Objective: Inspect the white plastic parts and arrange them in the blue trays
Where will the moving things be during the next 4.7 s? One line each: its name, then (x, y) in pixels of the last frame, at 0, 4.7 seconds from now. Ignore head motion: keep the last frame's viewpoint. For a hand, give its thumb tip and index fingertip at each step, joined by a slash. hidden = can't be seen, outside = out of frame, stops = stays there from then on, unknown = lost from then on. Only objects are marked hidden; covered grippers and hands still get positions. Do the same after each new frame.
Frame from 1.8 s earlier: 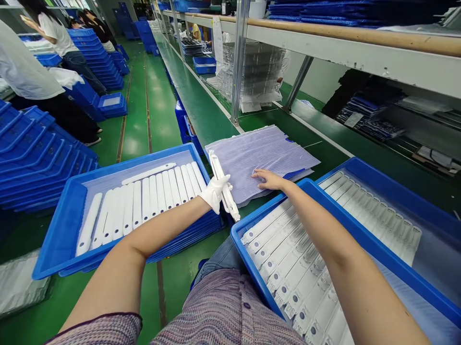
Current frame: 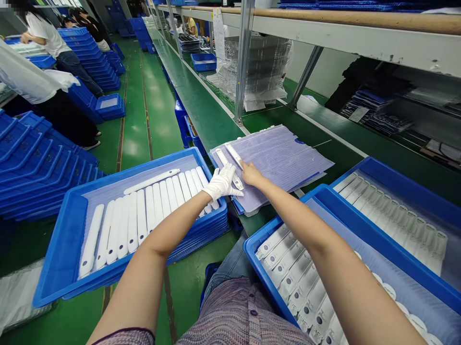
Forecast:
blue tray of white parts: (342, 283) (341, 299)
left hand: (243, 195)/(238, 170) (283, 226)/(289, 197)
right hand: (240, 171)/(241, 163) outside

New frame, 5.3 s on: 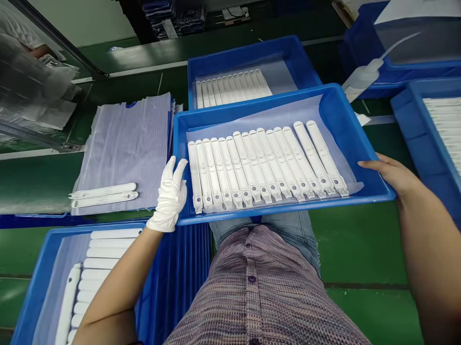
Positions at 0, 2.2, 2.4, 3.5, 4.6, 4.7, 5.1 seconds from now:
blue tray of white parts: (272, 158) (273, 162) (271, 163) (261, 163) stops
left hand: (182, 181)/(185, 161) (216, 126)/(221, 126) (221, 126)/(224, 128) (266, 127)/(271, 126) (308, 150)/(313, 137) unknown

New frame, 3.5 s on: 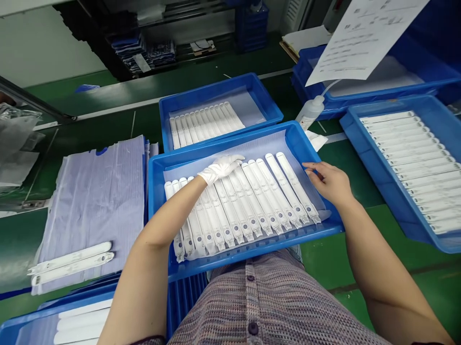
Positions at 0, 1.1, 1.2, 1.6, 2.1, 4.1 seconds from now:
long white plastic part: (235, 115) (235, 115) (235, 115) hidden hidden (300, 180)
left hand: (238, 163)/(243, 159) (279, 180)/(281, 165) unknown
right hand: (308, 171)/(302, 166) (241, 114)/(238, 108) unknown

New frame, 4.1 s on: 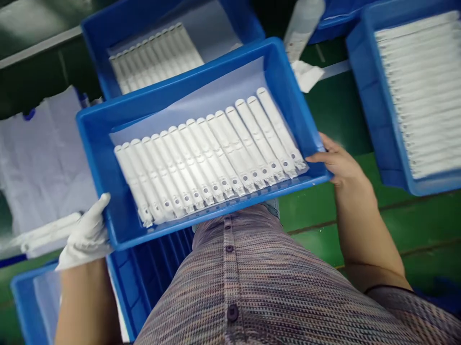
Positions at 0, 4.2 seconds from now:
blue tray of white parts: (205, 149) (243, 103)
left hand: (116, 187)/(132, 194) (168, 191)/(177, 192)
right hand: (302, 153)/(298, 135) (232, 149)/(237, 144)

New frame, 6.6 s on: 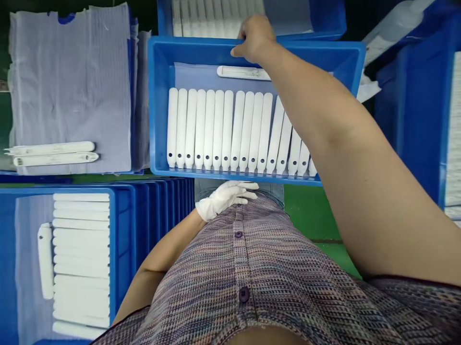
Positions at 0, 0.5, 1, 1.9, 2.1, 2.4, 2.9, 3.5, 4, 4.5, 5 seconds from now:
blue tray of white parts: (252, 110) (252, 116) (255, 119) (224, 115) (241, 121) (270, 119) (261, 117) (267, 125) stops
white plastic part with dark hole: (172, 127) (172, 127) (172, 127) (172, 127) (172, 127) (172, 127) (192, 140) (174, 134) (178, 101) (202, 127) (197, 84)
white plastic part with dark hole: (181, 127) (181, 127) (181, 127) (181, 127) (181, 127) (181, 127) (202, 142) (189, 134) (194, 89) (220, 119) (229, 72)
left hand: (249, 190)/(257, 187) (144, 160)/(149, 156) (161, 152)/(157, 149) unknown
right hand: (252, 26)/(250, 51) (317, 126)/(333, 107) (318, 162)/(328, 155) (315, 160)/(321, 146) (318, 158)/(324, 144) (345, 144)/(352, 130) (191, 101)/(188, 105) (163, 92)/(161, 98) (216, 166)/(201, 156) (228, 172)/(213, 163) (228, 164)/(224, 160)

